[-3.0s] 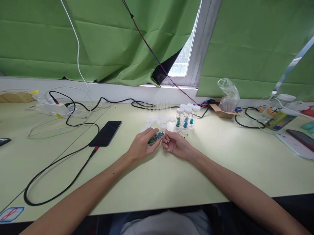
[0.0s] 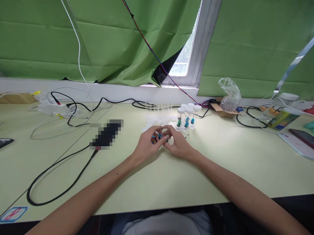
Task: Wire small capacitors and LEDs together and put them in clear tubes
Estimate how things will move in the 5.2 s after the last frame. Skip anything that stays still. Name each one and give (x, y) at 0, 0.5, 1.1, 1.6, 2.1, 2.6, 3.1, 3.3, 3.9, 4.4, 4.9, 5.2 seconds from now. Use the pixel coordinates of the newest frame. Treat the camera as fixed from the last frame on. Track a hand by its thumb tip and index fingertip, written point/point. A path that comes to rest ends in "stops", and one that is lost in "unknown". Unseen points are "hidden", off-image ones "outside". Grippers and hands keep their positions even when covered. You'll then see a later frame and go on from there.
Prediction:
clear tube with green component and white base: (167, 138) (172, 134) (171, 133) (172, 133) (172, 132) (173, 132) (173, 131) (173, 131) (170, 132) stops
left hand: (166, 136)/(164, 131) (155, 131)/(157, 128) (156, 131)/(156, 133) (159, 135)/(158, 134) (164, 139)/(167, 141) (164, 139)/(165, 143) (163, 136)/(166, 139) (160, 130)/(163, 131) (156, 127)/(158, 127) (158, 128)/(161, 128) (157, 128)/(163, 127) (157, 128)/(162, 126)
right hand: (164, 142)/(161, 130) (169, 135)/(169, 126) (167, 138)/(168, 130) (167, 138)/(169, 128) (168, 138)/(170, 128) (170, 140)/(170, 126) (169, 135)/(171, 124) (168, 134)/(170, 126) (166, 137)/(166, 132) stops

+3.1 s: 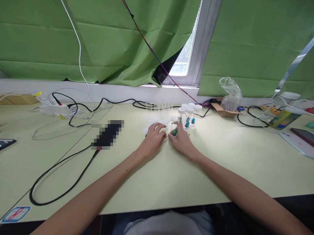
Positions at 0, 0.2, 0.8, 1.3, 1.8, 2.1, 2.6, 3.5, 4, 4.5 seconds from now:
clear tube with green component and white base: (174, 131) (174, 131) (171, 132) (169, 133) (169, 134) (169, 133) (171, 133) (170, 133) (170, 133) (166, 136)
left hand: (164, 136)/(166, 139) (161, 130)/(164, 131) (157, 127)/(159, 127) (159, 128)/(161, 128) (158, 128)/(164, 127) (157, 128)/(163, 126) (155, 129)/(155, 132) (157, 129)/(157, 136) (153, 125)/(155, 126) (153, 125)/(152, 124)
right hand: (170, 135)/(172, 124) (169, 134)/(171, 126) (167, 137)/(167, 132) (166, 138)/(165, 135) (166, 137)/(165, 135) (166, 137)/(165, 133) (167, 138)/(167, 130) (167, 140)/(168, 130) (165, 138)/(166, 131) (161, 143)/(162, 128)

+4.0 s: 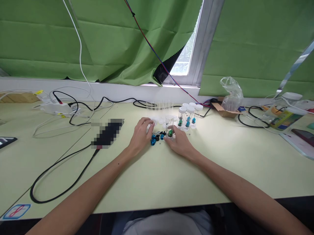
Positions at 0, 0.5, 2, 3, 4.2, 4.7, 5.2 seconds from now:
clear tube with green component and white base: (170, 133) (166, 135) (164, 136) (164, 136) (166, 135) stops
right hand: (165, 137)/(167, 130) (162, 142)/(162, 128) (165, 143)/(161, 133) (165, 143)/(161, 133) (162, 138)/(164, 138) (164, 135)/(164, 137) (165, 133)/(165, 139)

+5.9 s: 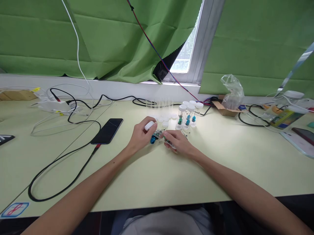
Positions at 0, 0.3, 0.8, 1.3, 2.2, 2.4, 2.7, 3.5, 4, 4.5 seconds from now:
left hand: (157, 124)/(156, 126) (157, 123)/(155, 128) (155, 122)/(154, 130) (155, 122)/(154, 130) (154, 123)/(154, 131) (152, 121)/(157, 128) (152, 120)/(156, 131) (151, 124)/(153, 133) stops
right hand: (163, 131)/(161, 141) (163, 131)/(161, 141) (163, 132)/(161, 141) (163, 132)/(161, 141) (163, 133)/(165, 143) (163, 133)/(165, 144) (160, 135)/(166, 144) (158, 140)/(161, 141) stops

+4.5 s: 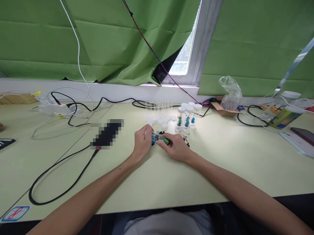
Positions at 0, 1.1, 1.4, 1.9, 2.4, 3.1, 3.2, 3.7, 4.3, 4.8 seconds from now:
white tube cap: (146, 132) (152, 126) (149, 130) (148, 132) (146, 132) (145, 132) (145, 132) (147, 133) (148, 134) (149, 134)
left hand: (150, 127)/(152, 136) (150, 122)/(156, 128) (153, 124)/(156, 131) (154, 127)/(152, 136) (150, 127)/(152, 135) (150, 126)/(151, 135) (150, 126)/(152, 135) (151, 127)/(152, 136) stops
right hand: (158, 142)/(160, 143) (161, 138)/(163, 136) (160, 141)/(162, 136) (158, 145)/(158, 139) (156, 146)/(157, 141) stops

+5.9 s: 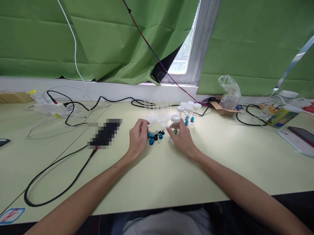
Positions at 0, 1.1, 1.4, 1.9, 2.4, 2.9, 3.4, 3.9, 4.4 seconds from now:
clear tube with green component and white base: (175, 130) (172, 126) (171, 125) (171, 123) (171, 122) stops
white tube cap: (176, 118) (174, 116) (173, 115) (173, 113) (172, 110) stops
left hand: (146, 122)/(150, 126) (154, 126)/(152, 128) (154, 126)/(151, 132) (155, 127)/(149, 136) (154, 127)/(148, 144) (155, 127)/(154, 126) (157, 124)/(156, 121) (162, 114)/(156, 113) (162, 115)/(157, 114)
right hand: (168, 128)/(173, 126) (172, 122)/(171, 114) (171, 121)/(169, 113) (174, 118)/(169, 109) (177, 120)/(168, 110) (162, 135)/(161, 137) (161, 140)/(164, 146) stops

